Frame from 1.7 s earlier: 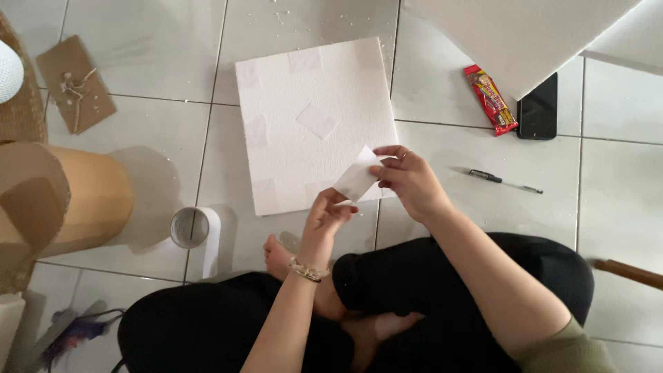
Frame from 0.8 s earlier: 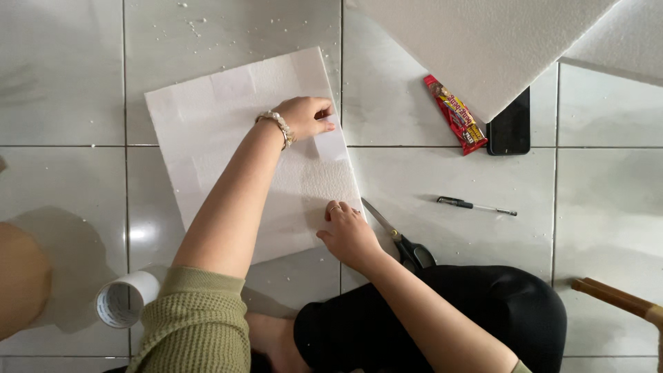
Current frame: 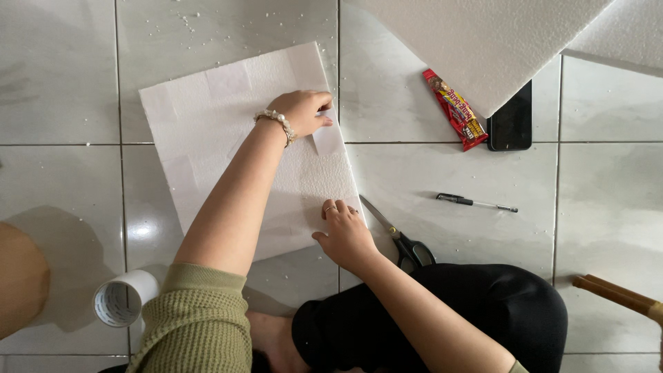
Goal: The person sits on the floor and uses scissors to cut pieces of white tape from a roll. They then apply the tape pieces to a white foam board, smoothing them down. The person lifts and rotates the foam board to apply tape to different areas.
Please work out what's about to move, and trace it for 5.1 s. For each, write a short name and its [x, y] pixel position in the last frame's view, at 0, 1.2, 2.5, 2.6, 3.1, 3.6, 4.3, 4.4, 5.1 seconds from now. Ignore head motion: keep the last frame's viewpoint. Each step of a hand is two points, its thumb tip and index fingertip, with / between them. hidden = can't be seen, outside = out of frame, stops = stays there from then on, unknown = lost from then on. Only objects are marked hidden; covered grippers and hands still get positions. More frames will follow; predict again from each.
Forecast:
white square foam board: [253, 154] [253, 154] [253, 154] [253, 154] [253, 154] [253, 154] [237, 64] [220, 63] [245, 119]
long piece of white tape: [327, 136] [326, 132] [312, 140] [312, 140] [312, 140] [312, 140] [411, 33] [415, 34] [378, 137]
left hand: [330, 128]/[324, 120] [334, 134]/[324, 117] [321, 134]/[295, 107] [319, 126]/[294, 107] [328, 182]/[301, 130] [209, 289]/[186, 273] [150, 320]/[143, 298] [192, 328]/[176, 280] [191, 259]/[139, 234]
right hand: [316, 241]/[328, 225] [317, 242]/[328, 223] [318, 246]/[330, 227] [318, 248]/[330, 229] [313, 252]/[324, 231] [388, 234]/[388, 197] [394, 278]/[399, 258] [380, 294]/[384, 272] [284, 312]/[308, 252]

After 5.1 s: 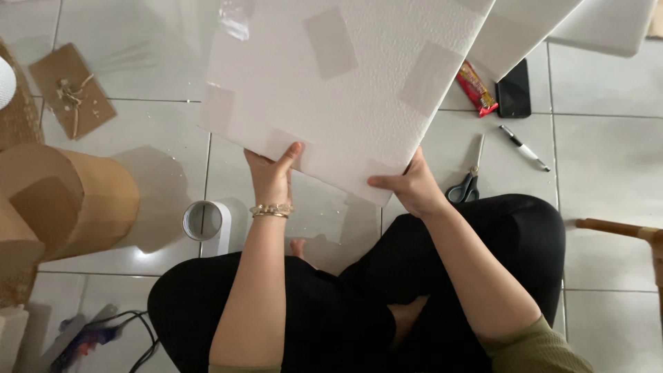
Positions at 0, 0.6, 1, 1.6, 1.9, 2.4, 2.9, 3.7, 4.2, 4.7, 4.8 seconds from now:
white square foam board: [337, 62] [357, 76] [356, 83] [363, 89] [362, 89] [360, 90] [361, 87] [383, 67] [430, 37] [392, 34] [370, 39]
long piece of white tape: [430, 78] [442, 94] [419, 120] [421, 131] [420, 131] [416, 131] [421, 121] [463, 80] [513, 61] [493, 62] [485, 68]
white tape backing paper: hidden hidden hidden hidden hidden hidden hidden hidden [352, 96] [319, 130] [311, 145]
left hand: [302, 145]/[258, 135] [373, 183]/[371, 172] [369, 187]/[367, 180] [370, 187]/[366, 181] [370, 187]/[367, 181] [369, 186]/[368, 188] [363, 181]/[363, 181] [381, 202]/[375, 203] [355, 203]/[352, 202] [280, 152]/[273, 142] [294, 155]/[283, 143]
right hand: [369, 185]/[388, 141] [409, 172]/[400, 150] [401, 190]/[395, 159] [397, 197]/[391, 165] [396, 198]/[392, 165] [396, 196]/[390, 165] [398, 194]/[390, 165] [434, 159]/[424, 141] [488, 125]/[454, 110] [469, 137]/[441, 117] [457, 146]/[439, 123]

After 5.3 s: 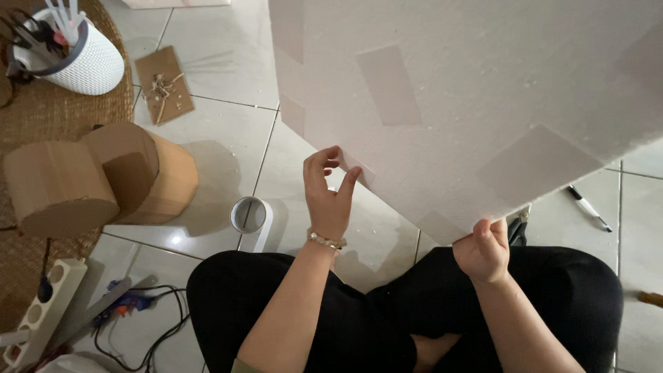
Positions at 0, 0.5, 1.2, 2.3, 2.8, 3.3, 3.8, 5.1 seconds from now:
white square foam board: [425, 88] [416, 94] [419, 98] [420, 103] [420, 102] [421, 96] [418, 97] [443, 82]
long piece of white tape: [539, 166] [532, 177] [545, 175] [522, 195] [528, 190] [547, 169] [539, 175] [549, 120]
left hand: [361, 173]/[338, 157] [351, 170]/[341, 172] [344, 169]/[328, 162] [346, 164]/[336, 161] [344, 164]/[332, 157] [348, 165]/[334, 160] [349, 165]/[338, 159] [348, 173]/[355, 177]
right hand: [487, 227]/[489, 195] [480, 233]/[485, 201] [487, 236]/[489, 203] [473, 244]/[481, 212] [476, 241]/[484, 210] [490, 230]/[492, 194] [488, 232]/[490, 198] [516, 193]/[496, 170]

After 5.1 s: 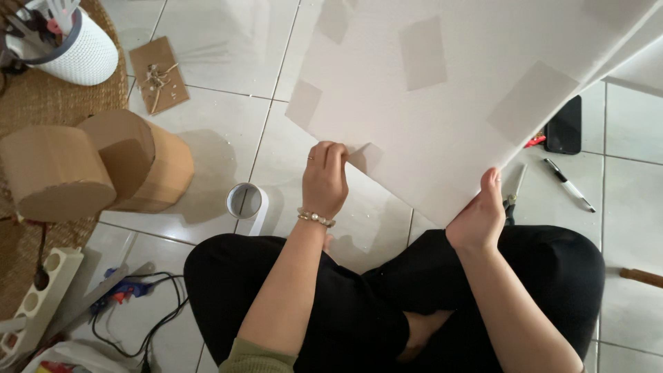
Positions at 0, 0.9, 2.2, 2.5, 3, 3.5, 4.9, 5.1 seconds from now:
white square foam board: [430, 67] [421, 87] [422, 74] [403, 82] [372, 90] [412, 83] [438, 77] [455, 68]
long piece of white tape: [531, 102] [491, 117] [508, 112] [489, 112] [463, 112] [508, 114] [537, 109] [569, 97]
white tape backing paper: [359, 156] [362, 155] [355, 156] [351, 157] [347, 159] [344, 161] hidden hidden
left hand: [340, 160]/[347, 164] [362, 170]/[362, 171] [393, 189]/[373, 151] [351, 163]/[355, 164] [340, 156]/[339, 164] [340, 165]/[343, 160] [309, 150]/[294, 146] [262, 151]/[246, 144]
right hand: [502, 173]/[483, 153] [481, 167]/[463, 167] [491, 169]/[456, 166] [474, 172]/[451, 162] [453, 181]/[447, 164] [476, 180]/[471, 160] [506, 175]/[482, 156] [522, 173]/[506, 147]

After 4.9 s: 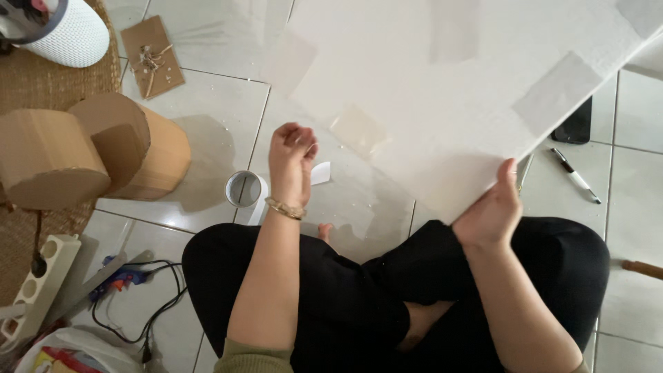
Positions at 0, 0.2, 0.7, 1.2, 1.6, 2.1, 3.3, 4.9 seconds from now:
white square foam board: [451, 57] [470, 47] [456, 40] [475, 56] [470, 73] [469, 77] [457, 84] hidden
long piece of white tape: [557, 92] [594, 80] [599, 79] [629, 106] [627, 139] hidden hidden hidden
white tape backing paper: [289, 60] [295, 68] [276, 91] [291, 119] [290, 129] [295, 131] [293, 131] [298, 124]
left hand: [311, 134]/[295, 130] [261, 135]/[244, 127] [347, 162]/[284, 118] [274, 140]/[262, 119] [280, 136]/[269, 121] [278, 136]/[279, 132] [278, 134]/[277, 128] [296, 131]/[281, 115]
right hand: [520, 164]/[494, 143] [537, 162]/[520, 134] [539, 166]/[526, 127] [582, 172]/[567, 125] [596, 195]/[589, 135] [601, 196]/[588, 143] [589, 199]/[584, 135] unknown

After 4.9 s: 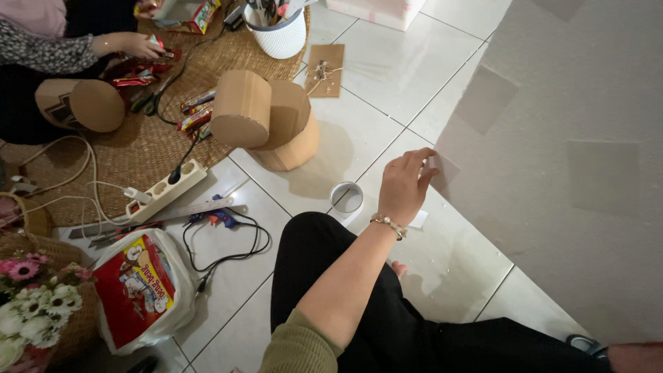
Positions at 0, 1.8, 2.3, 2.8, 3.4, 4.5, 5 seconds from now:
white square foam board: hidden hidden [584, 181] [588, 184] [584, 184] [569, 165] [565, 185]
left hand: [436, 175]/[432, 158] [440, 177]/[436, 156] [436, 176]/[434, 161] [434, 177]/[430, 161] [430, 177]/[433, 174] [416, 170]/[419, 172] [432, 186]/[437, 182]

